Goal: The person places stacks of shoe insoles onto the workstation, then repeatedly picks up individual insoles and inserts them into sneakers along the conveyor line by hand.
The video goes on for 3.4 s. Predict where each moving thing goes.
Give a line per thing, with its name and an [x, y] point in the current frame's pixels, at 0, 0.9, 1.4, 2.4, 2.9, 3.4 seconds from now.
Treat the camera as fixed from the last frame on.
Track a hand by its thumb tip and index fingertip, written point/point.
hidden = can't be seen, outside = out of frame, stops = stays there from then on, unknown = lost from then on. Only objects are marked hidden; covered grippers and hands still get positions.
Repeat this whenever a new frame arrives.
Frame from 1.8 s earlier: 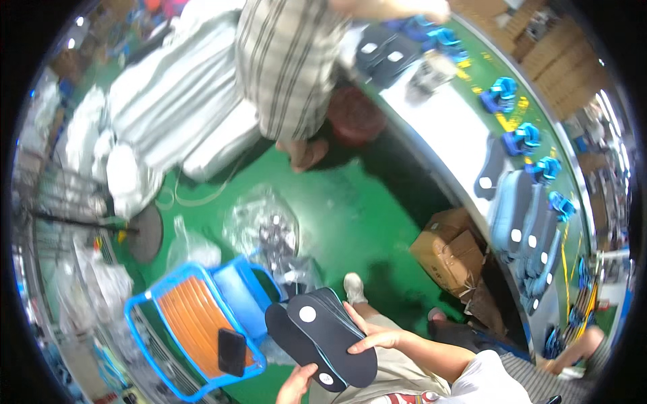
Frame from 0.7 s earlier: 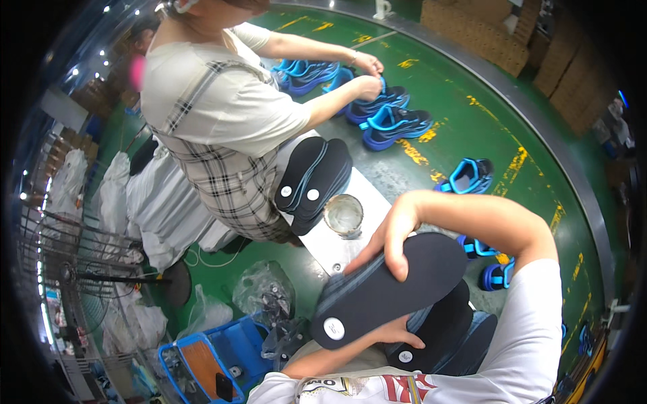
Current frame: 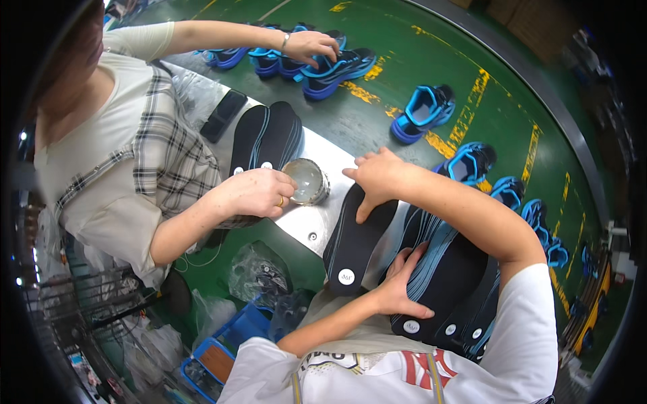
thick stack of black and blue insoles: [358, 237] [435, 281] [435, 281] [435, 281] [424, 248] [423, 256]
second stack of black and blue insoles: [425, 268] [428, 269] [439, 277] [430, 265] [448, 266] [459, 274]
left hand: [425, 313]/[420, 244] [423, 289]/[419, 251] [416, 299]/[423, 274] [339, 256]/[342, 255] [409, 245]/[408, 234] [380, 215]/[366, 218]
right hand: [365, 221]/[350, 177] [415, 315]/[441, 291] [452, 288]/[457, 271] [460, 277]/[453, 261] [382, 292]/[410, 279] [394, 284]/[421, 267]

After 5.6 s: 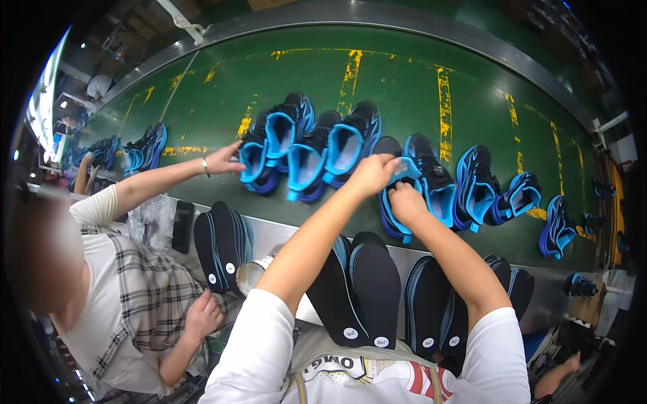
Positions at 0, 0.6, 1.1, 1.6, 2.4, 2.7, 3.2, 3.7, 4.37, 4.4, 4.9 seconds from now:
black and blue sneaker: [395, 189] [401, 192] [402, 190] [405, 190] [396, 200] [393, 197] [393, 191] [442, 177] [537, 183] stops
black and blue sneaker: [258, 157] [258, 157] [258, 157] [258, 157] [258, 157] [258, 157] [258, 157] [260, 157] [272, 141] [276, 146] [440, 161]
black and blue sneaker: [288, 126] [288, 126] [288, 126] [288, 126] [288, 126] [288, 126] [288, 126] [288, 126] [302, 138] [308, 142] [464, 152]
black and blue sneaker: [311, 158] [311, 158] [311, 158] [311, 158] [311, 158] [311, 158] [311, 158] [311, 158] [333, 155] [341, 157] [490, 172]
black and blue sneaker: [352, 141] [352, 141] [352, 141] [352, 141] [352, 141] [352, 141] [352, 141] [352, 141] [368, 139] [374, 141] [513, 172]
black insole with blue underside: [401, 189] [412, 198] hidden hidden [412, 218] [407, 217] [406, 206] [461, 190] [481, 178] [481, 178] hidden
left hand: [398, 160]/[390, 163] [409, 169]/[401, 158] [415, 179]/[411, 165] [414, 176]/[412, 161] [398, 205]/[398, 193] [398, 197]/[401, 176] [411, 181]/[407, 169] [274, 192]/[270, 158] [289, 177]/[297, 166] [300, 179]/[308, 167] [486, 199]/[485, 184]
right hand: [393, 201]/[394, 199] [407, 215]/[410, 209] [392, 201]/[391, 195] [391, 200]/[392, 197] [417, 254]/[425, 249] [408, 242]/[413, 235] [407, 238]/[402, 208] [449, 213]/[461, 195] [327, 200]/[347, 176] [341, 200]/[361, 179] [509, 210]/[520, 196]

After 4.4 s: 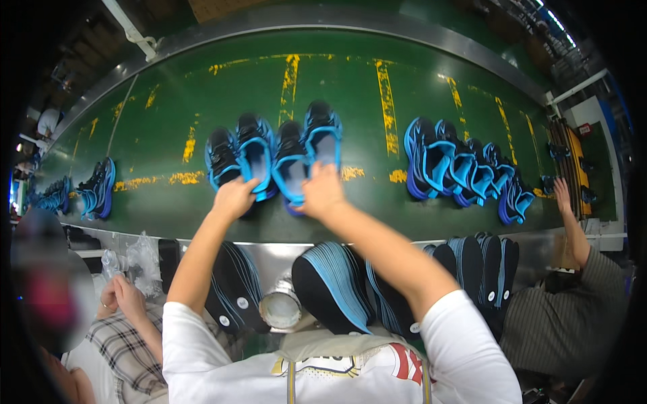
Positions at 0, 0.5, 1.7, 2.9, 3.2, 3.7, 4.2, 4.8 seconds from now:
second stack of black and blue insoles: [392, 301] [392, 301] [437, 265] [443, 264] stops
black and blue sneaker: [224, 164] [393, 153] [411, 165] [399, 167] [398, 169] [392, 171] [393, 171] [391, 179]
black and blue sneaker: [256, 155] [414, 141] [425, 147] stops
black and blue sneaker: [291, 165] [443, 156] [458, 162] stops
black and blue sneaker: [322, 143] [465, 153] [472, 148] stops
black insole with blue underside: hidden hidden [432, 257] [410, 172] [408, 173] [402, 174] [407, 175] [418, 197]
left hand: [253, 194]/[260, 181] [444, 183]/[441, 168] [379, 201]/[357, 197] [408, 142]/[395, 147] [412, 149]/[398, 150] [408, 147]/[398, 147] [410, 154]/[403, 131] [404, 189]/[407, 170]
right hand: [299, 209]/[315, 184] [467, 188]/[476, 173] [454, 301]/[456, 278] [418, 188]/[421, 186] [409, 183]/[409, 183] [404, 183]/[403, 181] [411, 198]/[413, 195] [432, 235]/[429, 228]

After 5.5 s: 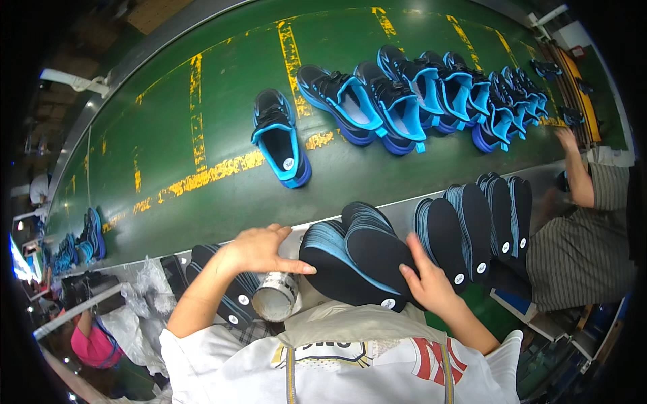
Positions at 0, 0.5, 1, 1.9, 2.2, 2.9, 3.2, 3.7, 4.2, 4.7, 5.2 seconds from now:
thick stack of black and blue insoles: [339, 266] [350, 259] [376, 253] [413, 255] stops
second stack of black and blue insoles: [380, 250] [398, 254] [424, 256] [480, 220] stops
black and blue sneaker: [339, 104] [339, 104] [339, 104] [345, 121] [349, 128] [345, 130] [341, 132] [346, 133] [350, 136] [343, 126] [343, 126]
black insole with blue underside: hidden hidden hidden [415, 159] [358, 129] [353, 135] [350, 138] [355, 138] [371, 149] [353, 137] [353, 137]
black insole with blue underside: hidden hidden hidden hidden hidden hidden hidden hidden hidden [467, 240] [465, 135]
left hand: [310, 268]/[286, 224] [304, 268]/[341, 273] [355, 250]/[389, 266] [337, 85]/[329, 88] [342, 102]/[335, 105] [337, 104]/[332, 115] [333, 108]/[328, 117] [343, 113]/[323, 96] [354, 137]/[344, 127] [352, 65]/[337, 38] [409, 107]/[392, 79]
right hand: [403, 272]/[408, 238] [422, 233]/[398, 230] [448, 243]/[428, 241] [421, 158]/[424, 161] [362, 137]/[365, 138] [360, 141]/[362, 140] [362, 149]/[366, 147] [368, 157]/[372, 153] [398, 187]/[399, 182] [433, 288]/[447, 266] [482, 183]/[490, 164]

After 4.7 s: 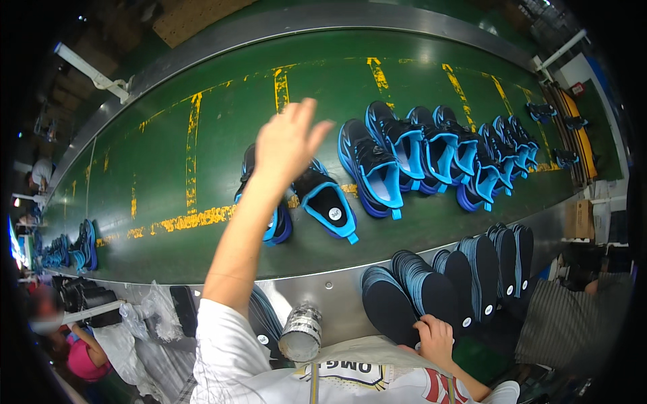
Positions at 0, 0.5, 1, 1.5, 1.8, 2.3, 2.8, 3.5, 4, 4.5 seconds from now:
black and blue sneaker: [369, 169] [368, 170] [366, 180] [369, 181] [370, 180] [372, 187] [374, 184] [371, 184] [371, 184] [362, 185]
black insole with blue underside: [437, 301] [434, 207] [383, 187] [380, 185] [378, 183] [380, 191] hidden hidden [386, 195] [371, 182]
left hand: [326, 132]/[312, 103] [385, 170]/[370, 140] [369, 153]/[355, 166] [375, 161]/[358, 163] [371, 157]/[357, 166] [375, 167]/[361, 172] [380, 164]/[364, 157] [388, 174]/[378, 160] [380, 172]/[369, 161] [339, 162]/[331, 146]
right hand: [399, 344]/[414, 325] [448, 255]/[458, 236] [396, 204]/[395, 201] [389, 206]/[390, 198] [377, 198]/[376, 196] [387, 213]/[385, 202] [388, 207]/[374, 193] [372, 197]/[370, 193] [398, 227]/[402, 218] [459, 250]/[456, 232]

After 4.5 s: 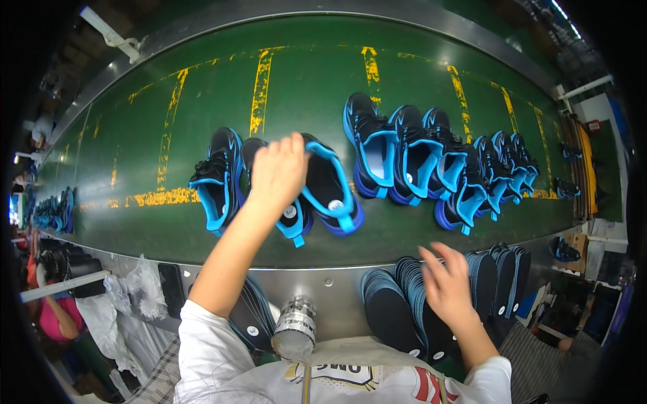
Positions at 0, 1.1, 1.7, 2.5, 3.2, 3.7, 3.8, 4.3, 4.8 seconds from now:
black and blue sneaker: [370, 144] [371, 173] [368, 175] [363, 173] [365, 178] [370, 180] [367, 181] [364, 181] [376, 188]
black insole with blue underside: [326, 186] [339, 201] stops
black insole with blue underside: hidden [372, 174] [368, 179] [364, 180] [365, 186] [368, 191] [369, 191] [373, 196] [387, 214]
left hand: [306, 156]/[298, 138] [375, 156]/[355, 150] [371, 150]/[353, 157] [368, 153]/[349, 159] [371, 161]/[352, 167] [384, 170]/[371, 163] [386, 172]/[375, 162] [375, 168]/[364, 163] [384, 199]/[385, 189]
right hand: [424, 275]/[423, 255] [375, 189]/[379, 189] [375, 197]/[375, 193] [369, 191]/[369, 188] [374, 200]/[374, 196] [369, 201]/[362, 194] [361, 197]/[355, 189] [366, 219]/[373, 209] [412, 260]/[407, 253]

